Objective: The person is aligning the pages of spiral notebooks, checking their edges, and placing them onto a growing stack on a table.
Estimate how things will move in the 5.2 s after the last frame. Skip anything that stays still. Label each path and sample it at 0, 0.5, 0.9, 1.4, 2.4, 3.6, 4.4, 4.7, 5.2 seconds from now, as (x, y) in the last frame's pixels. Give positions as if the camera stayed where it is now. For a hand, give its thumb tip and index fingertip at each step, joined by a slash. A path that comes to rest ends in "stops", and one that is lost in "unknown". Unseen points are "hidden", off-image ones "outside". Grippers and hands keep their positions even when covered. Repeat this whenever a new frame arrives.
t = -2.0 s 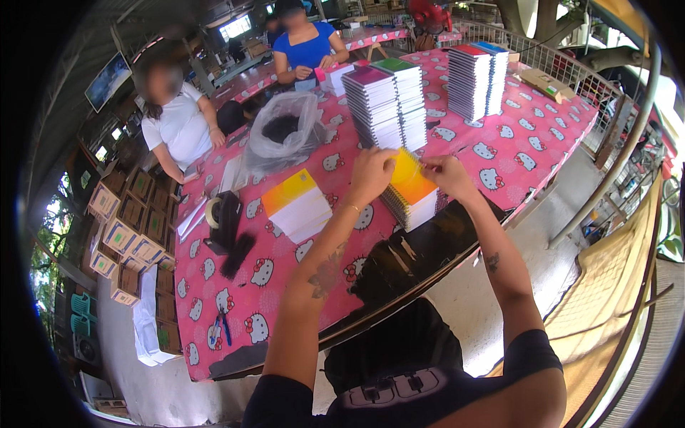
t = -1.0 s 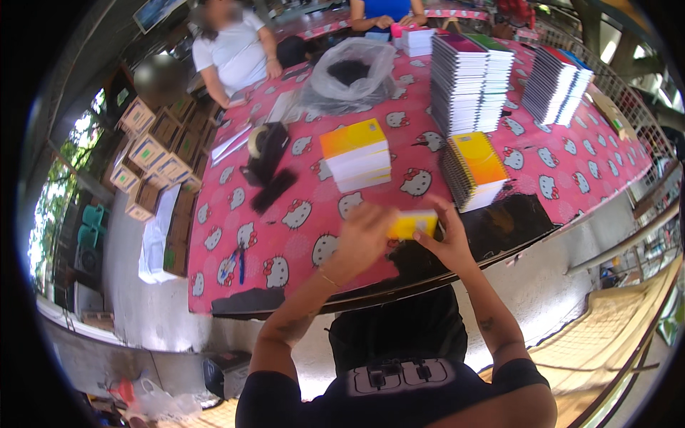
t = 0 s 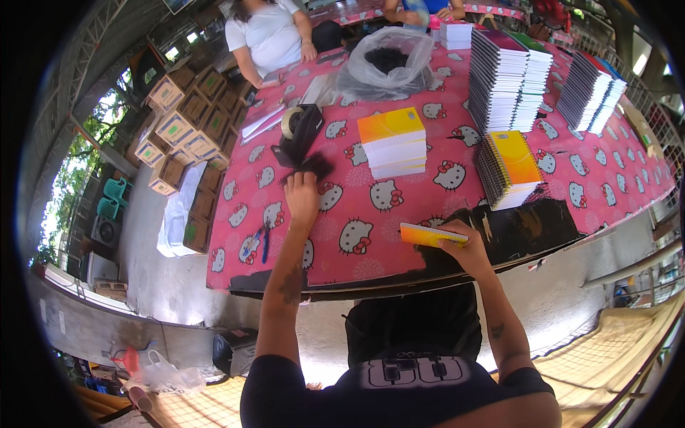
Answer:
black spiral coil: hidden hidden hidden hidden (379, 226) (392, 222) (394, 221) (407, 222) (411, 231)
left hand: (317, 182)/(310, 174) (334, 189)/(329, 181) (331, 185)/(327, 180) (332, 185)/(325, 181) (385, 233)/(388, 221) (405, 228)/(403, 213) (429, 269)/(419, 226) (433, 284)/(430, 245) (441, 279)/(435, 237)

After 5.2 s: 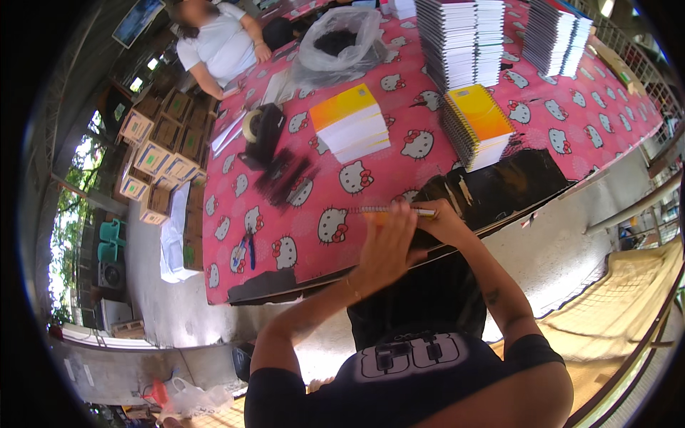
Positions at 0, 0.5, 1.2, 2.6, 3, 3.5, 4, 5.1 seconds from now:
yellow-orange notebook: (398, 216) (392, 218) (410, 218) (480, 110) stops
yellow-orange notebook: (342, 106) (342, 106) (342, 106) (340, 105) (419, 205) stops
black spiral coil: (385, 210) (388, 211) (403, 209) (462, 114) stops
black spiral coil: hidden hidden hidden hidden hidden hidden (357, 212) (368, 200)
left hand: (426, 253)/(410, 211) (434, 250)/(422, 209) (419, 215)/(414, 203) (345, 129)/(345, 116) (402, 208)/(404, 187) (307, 183)/(301, 173) (364, 207)/(364, 199) (383, 203)/(383, 192)
right hand: (410, 223)/(403, 208) (410, 222)/(410, 214) (435, 211)/(430, 207) (522, 165)/(534, 138) (420, 212)/(422, 183) (422, 208)/(418, 198) stops

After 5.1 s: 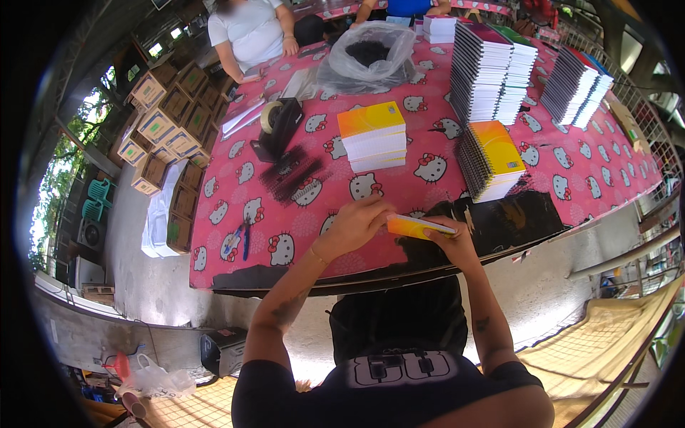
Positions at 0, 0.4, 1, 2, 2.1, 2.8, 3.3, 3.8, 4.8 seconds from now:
yellow-orange notebook: (420, 228) (426, 232) (425, 239) (407, 233) (416, 231) (429, 236) (429, 239) (482, 187) (498, 141)
black spiral coil: (377, 213) (395, 210) (400, 221) (395, 227) (415, 230) (421, 230) (426, 230) (499, 170) (479, 145)
left hand: (391, 219)/(393, 207) (411, 254)/(398, 215) (416, 264)/(409, 222) (425, 269)/(416, 230) (427, 247)/(417, 206) (428, 234)/(428, 224) (428, 235)/(428, 226) (470, 148)/(487, 129) (375, 133)/(374, 120)
right hand: (426, 232)/(422, 221) (429, 232)/(427, 220) (421, 239)/(418, 227) (416, 241)/(413, 228) (415, 240)/(412, 229) (421, 240)/(421, 228) (444, 234)/(446, 228) (488, 191)/(495, 156) (483, 171)/(489, 151)

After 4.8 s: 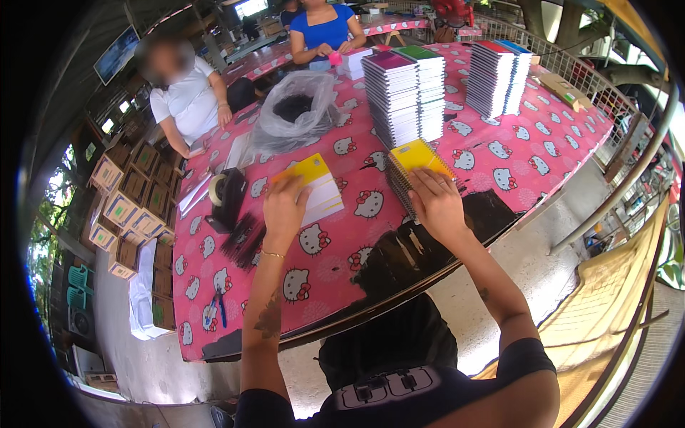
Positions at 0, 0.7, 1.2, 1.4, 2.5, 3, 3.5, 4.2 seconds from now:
yellow-orange notebook: (303, 172) (364, 264) (368, 264) (369, 264) (367, 269) (364, 272) (364, 275) (371, 266)
black spiral coil: hidden hidden (319, 266) (320, 265) (325, 261) (325, 264) (332, 270) (348, 253)
left hand: (308, 188)/(305, 176) (342, 261)/(329, 241) (327, 268)/(325, 260) (327, 269)/(324, 262) (349, 271)/(332, 245) (335, 268)/(332, 261) (335, 272)/(331, 259) (366, 291)/(343, 259)
right hand: (414, 194)/(414, 174) (373, 265)/(369, 253) (375, 268)/(368, 257) (374, 267)/(368, 257) (373, 269)/(366, 259) (371, 272)/(362, 262) (372, 274)/(363, 263) (373, 268)/(366, 257)

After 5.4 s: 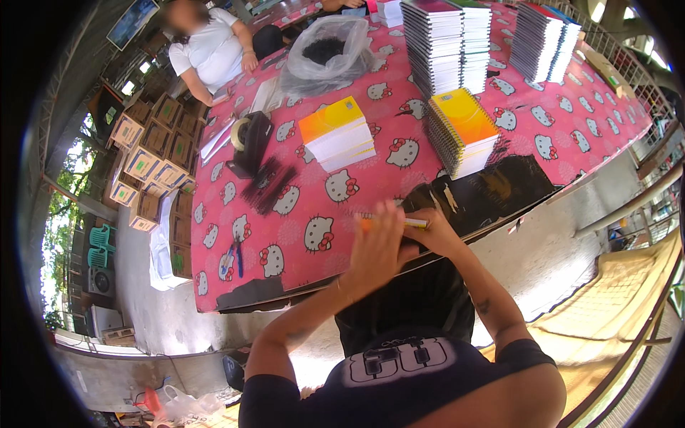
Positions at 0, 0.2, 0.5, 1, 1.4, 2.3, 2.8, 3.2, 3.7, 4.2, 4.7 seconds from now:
yellow-orange notebook: (394, 224) (389, 223) (388, 223) (412, 222) (411, 229) (400, 228) (404, 232) (400, 228) (404, 226) (458, 112) (464, 115)
black spiral coil: (377, 216) (380, 216) (380, 216) (384, 220) (387, 223) (381, 221) (381, 220) (383, 218) (384, 216) (440, 119) (448, 121)
left hand: (414, 243)/(392, 202) (420, 255)/(404, 214) (424, 260)/(410, 217) (414, 225)/(412, 211) (415, 225)/(412, 219) (416, 225)/(413, 216) (415, 229)/(414, 218) (411, 227)/(416, 213) (409, 222)/(413, 206) (444, 132)/(456, 122) (365, 131)/(365, 114)
right hand: (403, 229)/(396, 216) (403, 228)/(396, 217) (403, 228)/(400, 220) (407, 229)/(405, 215) (426, 221)/(422, 215) (423, 218)/(423, 218) (425, 222)/(423, 219) (420, 217)/(427, 214) (421, 220)/(422, 208) (480, 143)/(488, 121) (525, 153)/(533, 136)

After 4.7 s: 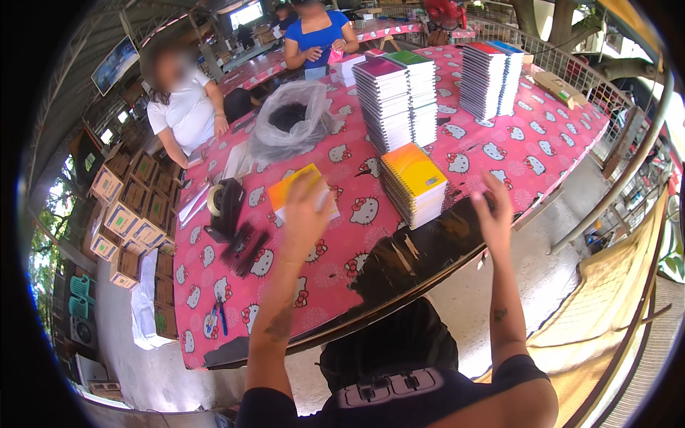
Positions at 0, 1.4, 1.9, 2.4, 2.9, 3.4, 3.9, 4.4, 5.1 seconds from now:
yellow-orange notebook: (295, 187) (355, 272) (356, 272) (357, 273) (356, 274) (360, 277) (366, 275) (358, 282) (360, 281)
black spiral coil: hidden hidden (312, 277) (316, 277) (318, 272) (329, 268) (339, 263) (332, 281) (326, 277)
left hand: (326, 194)/(325, 179) (265, 253)/(260, 246) (320, 281)/(316, 272) (325, 274)/(321, 263) (332, 274)/(329, 262) (343, 286)/(325, 259) (354, 294)/(334, 264) (344, 300)/(332, 283) (333, 282)/(326, 272)
right hand: (474, 192)/(480, 174) (367, 273)/(361, 263) (368, 274)/(363, 264) (368, 274)/(363, 265) (368, 273)/(361, 265) (366, 274)/(362, 265) (367, 275)/(361, 265) (370, 284)/(360, 274) (371, 278)/(364, 269)

